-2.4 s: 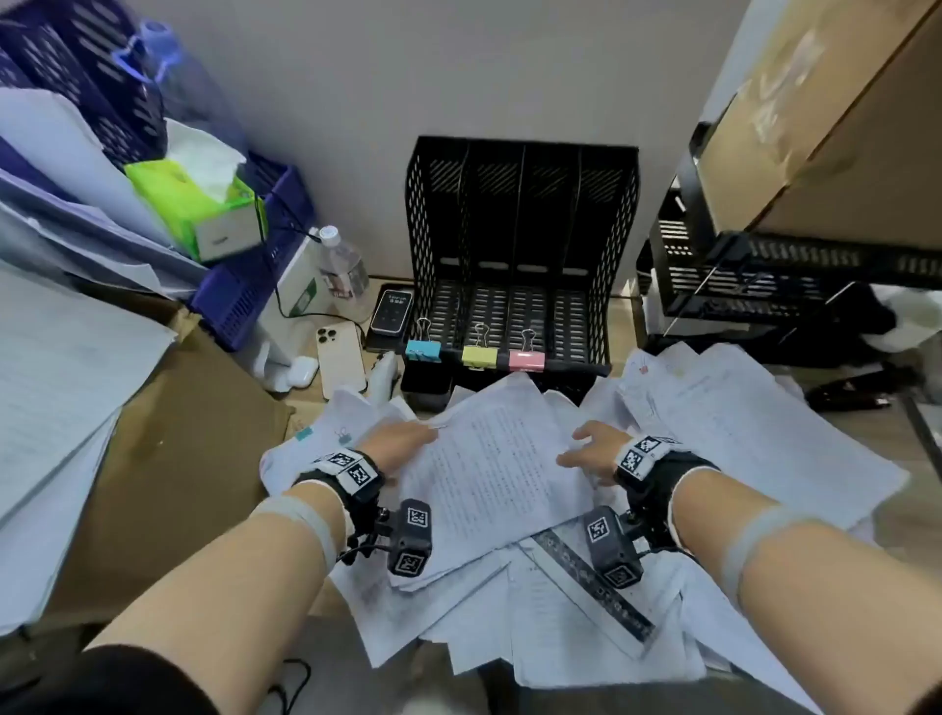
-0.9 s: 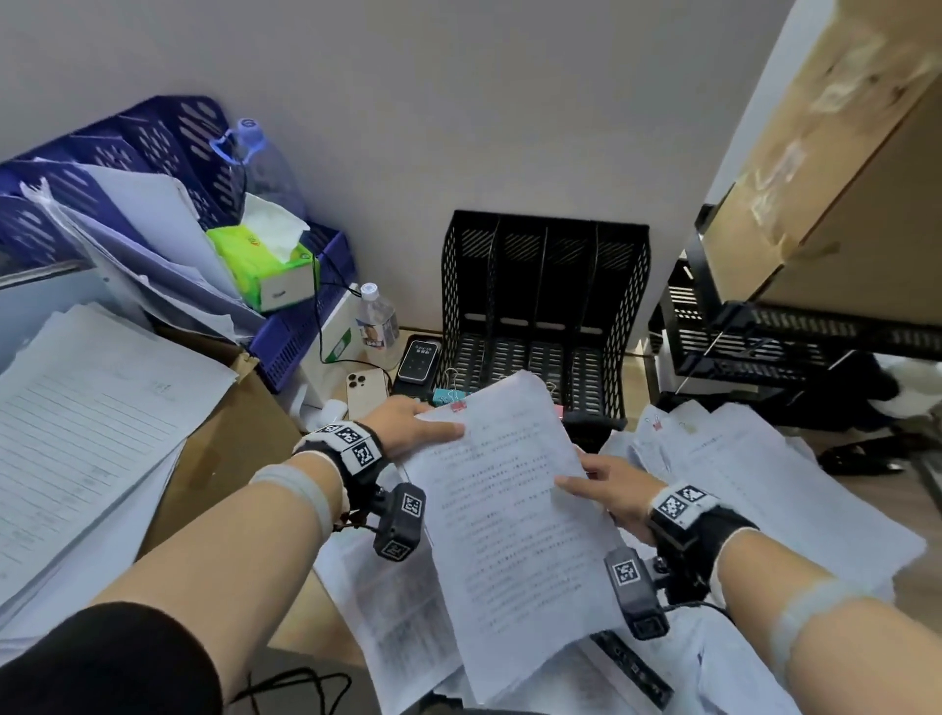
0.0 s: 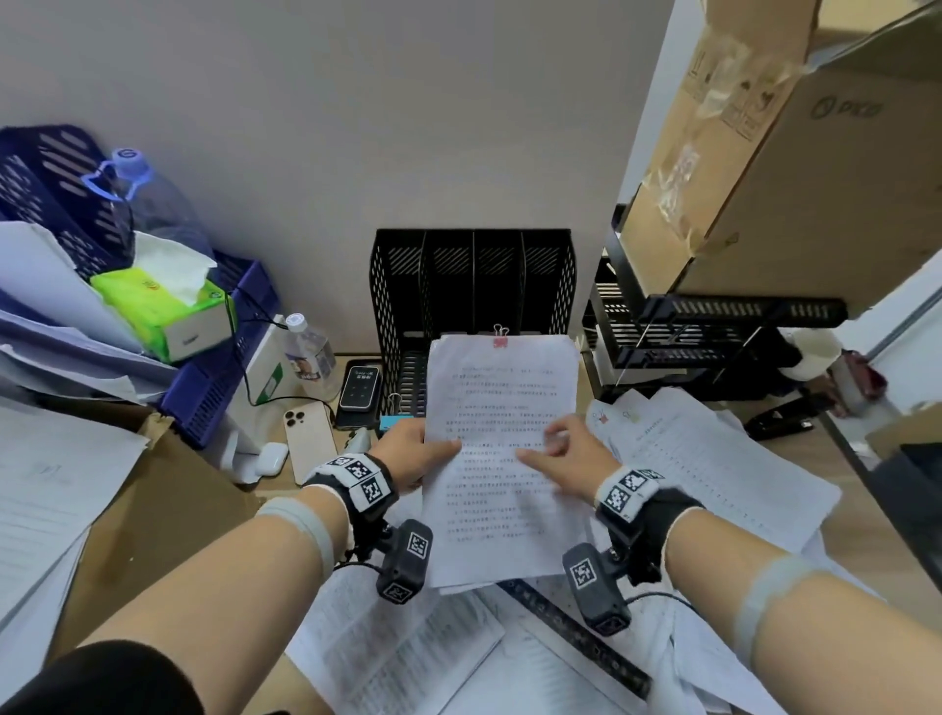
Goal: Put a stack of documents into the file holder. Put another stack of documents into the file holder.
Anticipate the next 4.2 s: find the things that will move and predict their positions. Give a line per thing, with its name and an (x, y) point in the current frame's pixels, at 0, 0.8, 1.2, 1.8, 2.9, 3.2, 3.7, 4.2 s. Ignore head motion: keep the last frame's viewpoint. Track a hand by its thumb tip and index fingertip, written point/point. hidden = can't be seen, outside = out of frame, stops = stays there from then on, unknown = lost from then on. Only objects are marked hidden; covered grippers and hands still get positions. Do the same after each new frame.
pink-clipped text document stack: (500, 460) (512, 316) (518, 256) (515, 315) (516, 328) stops
pink-clipped document stack with black stripe: (574, 634) (574, 634) (574, 634) (574, 634) (539, 556) (544, 551) (552, 488) (565, 407)
left hand: (461, 440)/(465, 440) (515, 444)/(485, 345) (527, 366)/(489, 310) (500, 376)/(497, 365) (483, 544)/(474, 533) (476, 505)/(472, 511) (476, 416)/(477, 406) (512, 394)/(521, 393)
right hand: (513, 456)/(547, 430) (519, 316)/(513, 299) (523, 269)/(520, 262) (528, 341)/(531, 349) (584, 570)/(596, 513) (586, 530)/(601, 473) (593, 432)/(601, 449) (497, 468)/(554, 394)

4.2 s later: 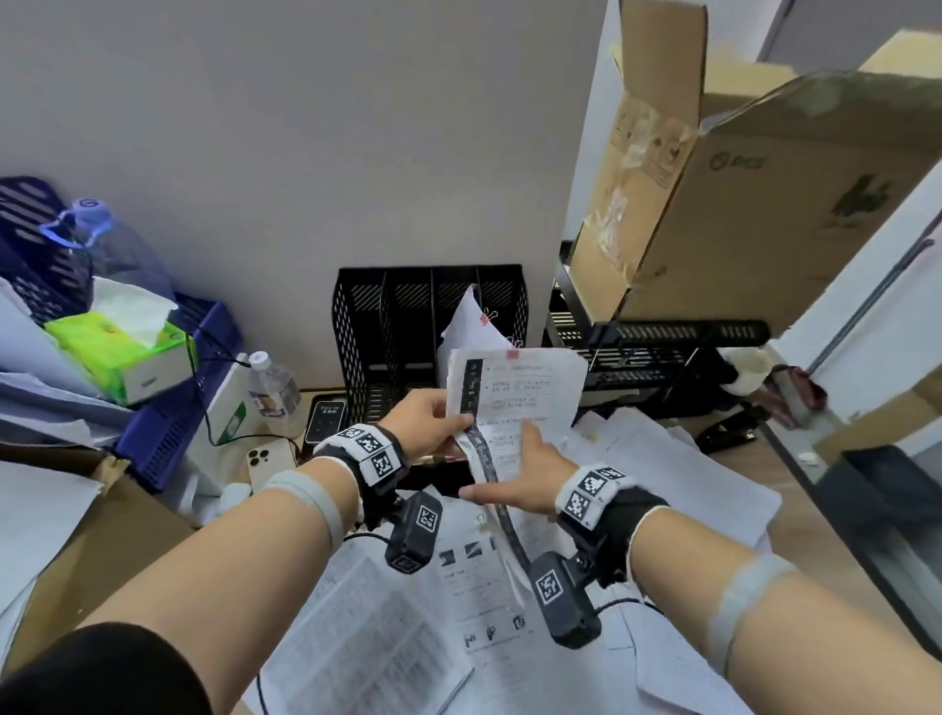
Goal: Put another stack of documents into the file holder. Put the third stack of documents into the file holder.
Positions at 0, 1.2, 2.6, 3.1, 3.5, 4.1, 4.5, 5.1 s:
pink-clipped text document stack: (468, 329) (441, 342) (429, 350) stops
pink-clipped document stack with black stripe: (512, 427) (498, 340) (467, 347) stops
yellow-clipped document stack with pictures: (497, 619) (497, 619) (497, 619) (517, 616) (522, 536) (407, 487) (336, 377) (398, 304)
left hand: (470, 419)/(478, 418) (441, 423)/(434, 366) (445, 537)/(435, 541) (449, 568)/(434, 558) (475, 519)/(463, 504) (372, 462)/(375, 458) (333, 380)/(345, 365) (421, 409)/(390, 340)
right hand: (456, 491)/(511, 418) (505, 381)/(502, 375) (538, 529)/(559, 513) (568, 547)/(572, 565) (586, 469)/(590, 489) (482, 450)/(505, 440) (293, 381)/(349, 323) (433, 293)/(422, 286)

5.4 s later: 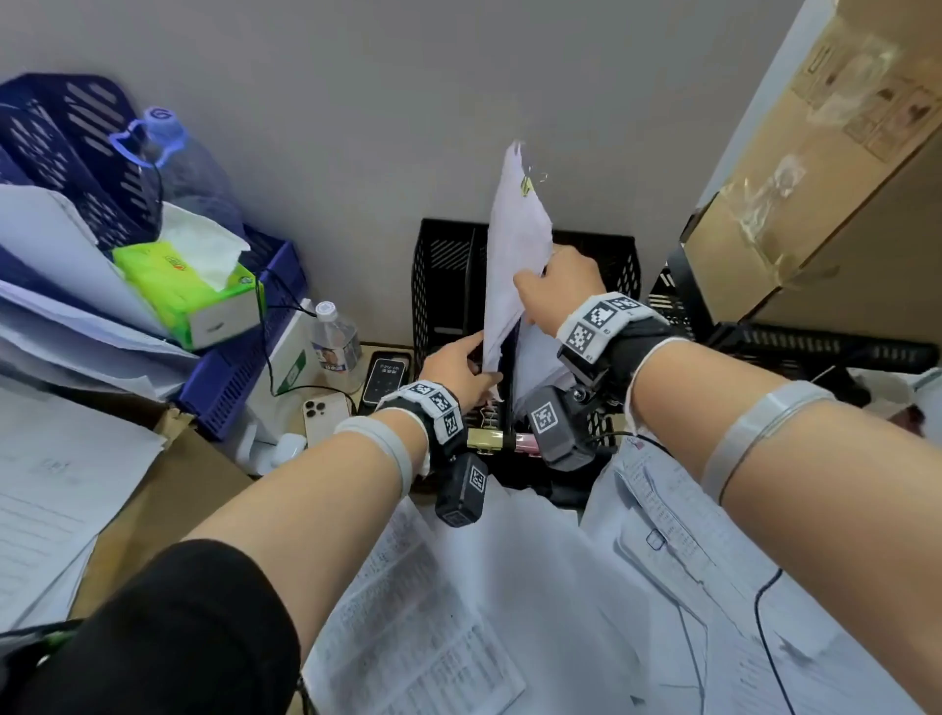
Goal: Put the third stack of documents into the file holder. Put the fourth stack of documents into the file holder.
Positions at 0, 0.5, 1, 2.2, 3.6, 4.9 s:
yellow-clipped document stack with pictures: (512, 265) (500, 337) (489, 355) stops
blue-clipped densely printed document stack: (409, 627) (409, 627) (409, 627) (455, 555) (425, 267) (437, 250)
left hand: (501, 375)/(492, 335) (475, 389)/(475, 368) (336, 531)/(311, 533) (425, 541)/(434, 522) (444, 382)/(422, 295) (438, 344)/(440, 332)
right hand: (526, 281)/(529, 291) (505, 368)/(514, 382) (452, 535)/(458, 531) (537, 495)/(518, 495) (457, 250)/(449, 234) (432, 273)/(434, 271)

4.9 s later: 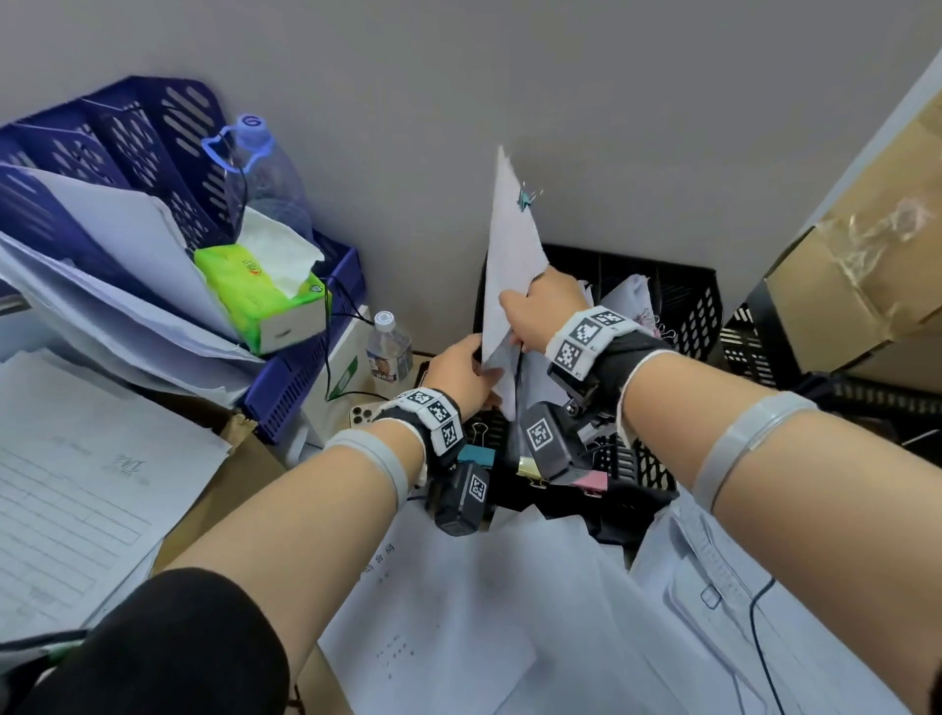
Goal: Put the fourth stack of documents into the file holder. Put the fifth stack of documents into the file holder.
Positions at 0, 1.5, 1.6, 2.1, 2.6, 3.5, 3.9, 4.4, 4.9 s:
blue-clipped densely printed document stack: (511, 273) (509, 344) (509, 344) (509, 344) (509, 344) (509, 344) (509, 344) (509, 344) (479, 337)
blue-clipped document stack with title page: (419, 627) (402, 629) (396, 633) (427, 627) (502, 654) (605, 471) (589, 491) (589, 467) (546, 350)
left hand: (499, 367)/(501, 355) (349, 596)/(284, 584) (356, 590)/(294, 578) (371, 572)/(314, 552) (453, 561)/(452, 554) (562, 477)/(558, 472) (617, 495)/(599, 489) (532, 455)/(542, 402) (470, 418)/(463, 339)
right hand: (507, 299)/(508, 296) (462, 589)/(473, 549) (458, 594)/(473, 555) (503, 603)/(493, 599) (583, 638)/(585, 644) (519, 570)/(561, 476) (556, 573)/(556, 489) (608, 526)/(589, 456) (570, 411)/(552, 360)

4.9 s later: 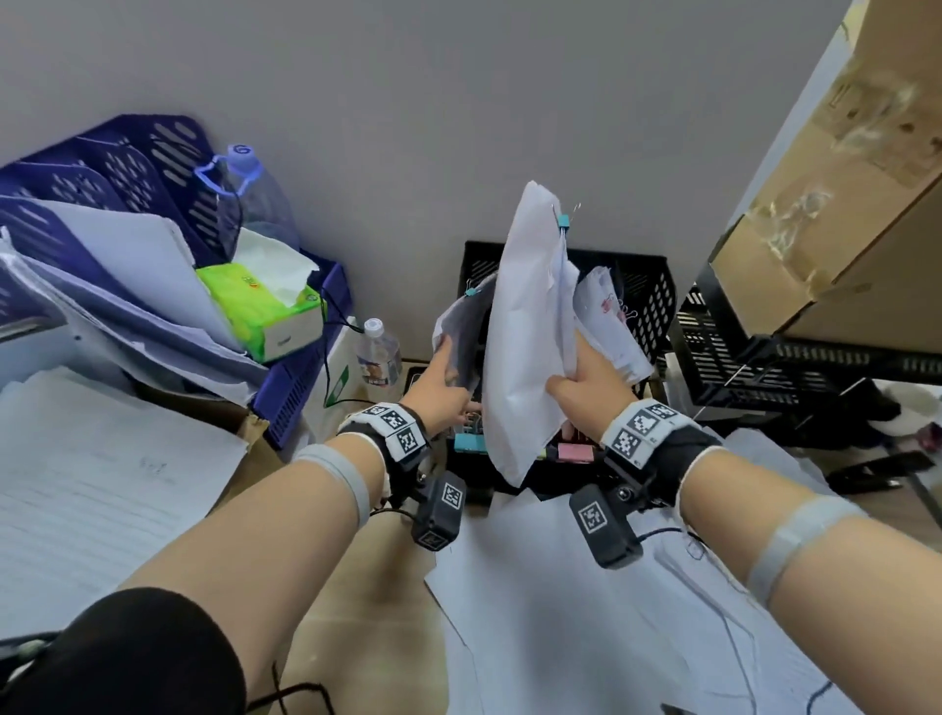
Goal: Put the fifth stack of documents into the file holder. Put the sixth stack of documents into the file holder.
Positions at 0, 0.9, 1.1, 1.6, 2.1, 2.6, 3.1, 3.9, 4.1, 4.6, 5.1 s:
blue-clipped document stack with title page: (527, 332) (489, 333) (486, 332) (497, 344) stops
yellow-clipped document stack with table: (765, 464) (765, 464) (765, 464) (765, 464) (765, 464) (765, 464) (725, 535) (607, 507) (589, 491) (613, 479) (615, 473)
left hand: (465, 402)/(451, 333) (474, 386)/(448, 367) (480, 391)/(460, 396) (626, 503)/(628, 516) (704, 548)/(688, 528) (749, 530)/(720, 528) (733, 517)/(721, 512) (598, 465)/(592, 456) (573, 454)/(573, 449) (614, 469)/(617, 464) (551, 436)/(564, 380)
right hand: (553, 381)/(533, 339) (499, 356)/(505, 372) (482, 374)/(501, 381) (670, 540)/(673, 554) (792, 619)/(795, 579) (820, 603)/(800, 572) (810, 530)/(816, 511) (699, 452)/(707, 437) (634, 497)/(665, 477) (625, 529)/(621, 486) (634, 533)/(623, 521)

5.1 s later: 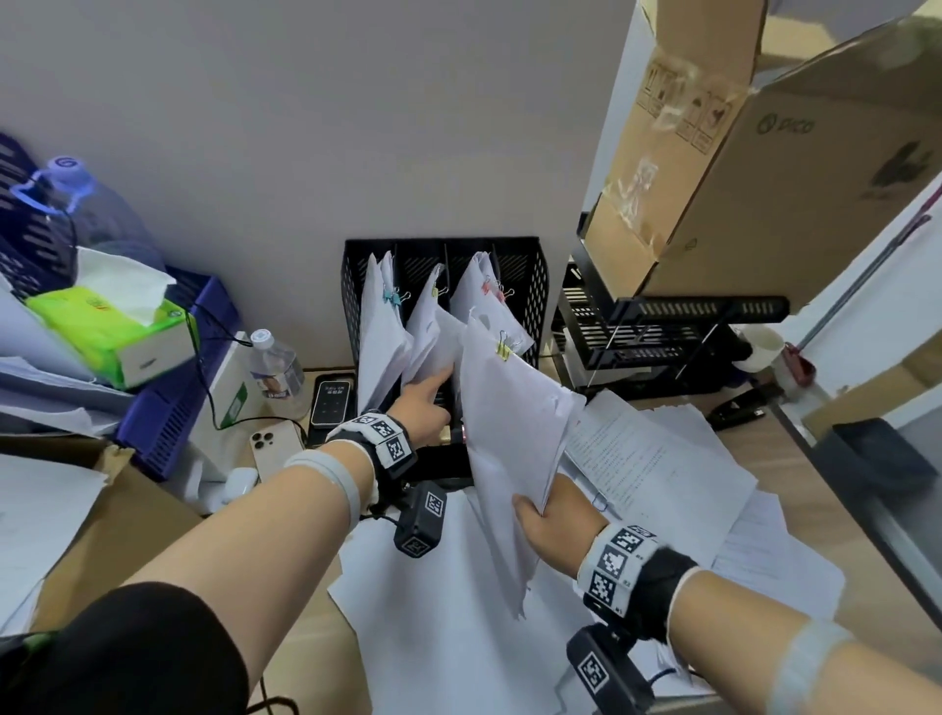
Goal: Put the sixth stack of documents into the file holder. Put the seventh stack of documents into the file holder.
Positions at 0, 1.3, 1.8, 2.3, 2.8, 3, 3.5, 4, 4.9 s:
yellow-clipped document stack with table: (512, 442) (458, 273) (469, 291) (459, 295) (422, 325) (431, 324) (439, 340) stops
pink-clipped worn text document stack: (655, 472) (655, 472) (655, 472) (655, 472) (655, 472) (655, 472) (655, 472) (655, 472) (606, 501)
left hand: (445, 417)/(454, 362) (416, 392)/(412, 395) (431, 394)/(410, 381) (431, 394)/(410, 380) (423, 394)/(406, 372) (427, 396)/(420, 406) (543, 490)/(543, 488) (609, 476)/(589, 461) (584, 453)/(587, 451)
right hand: (518, 492)/(513, 483) (450, 337)/(449, 357) (429, 345)/(436, 368) (452, 351)/(455, 367) (425, 355)/(429, 365) (435, 368)/(439, 380) (600, 488)/(595, 491) (646, 540)/(646, 509) (670, 456)/(680, 433)

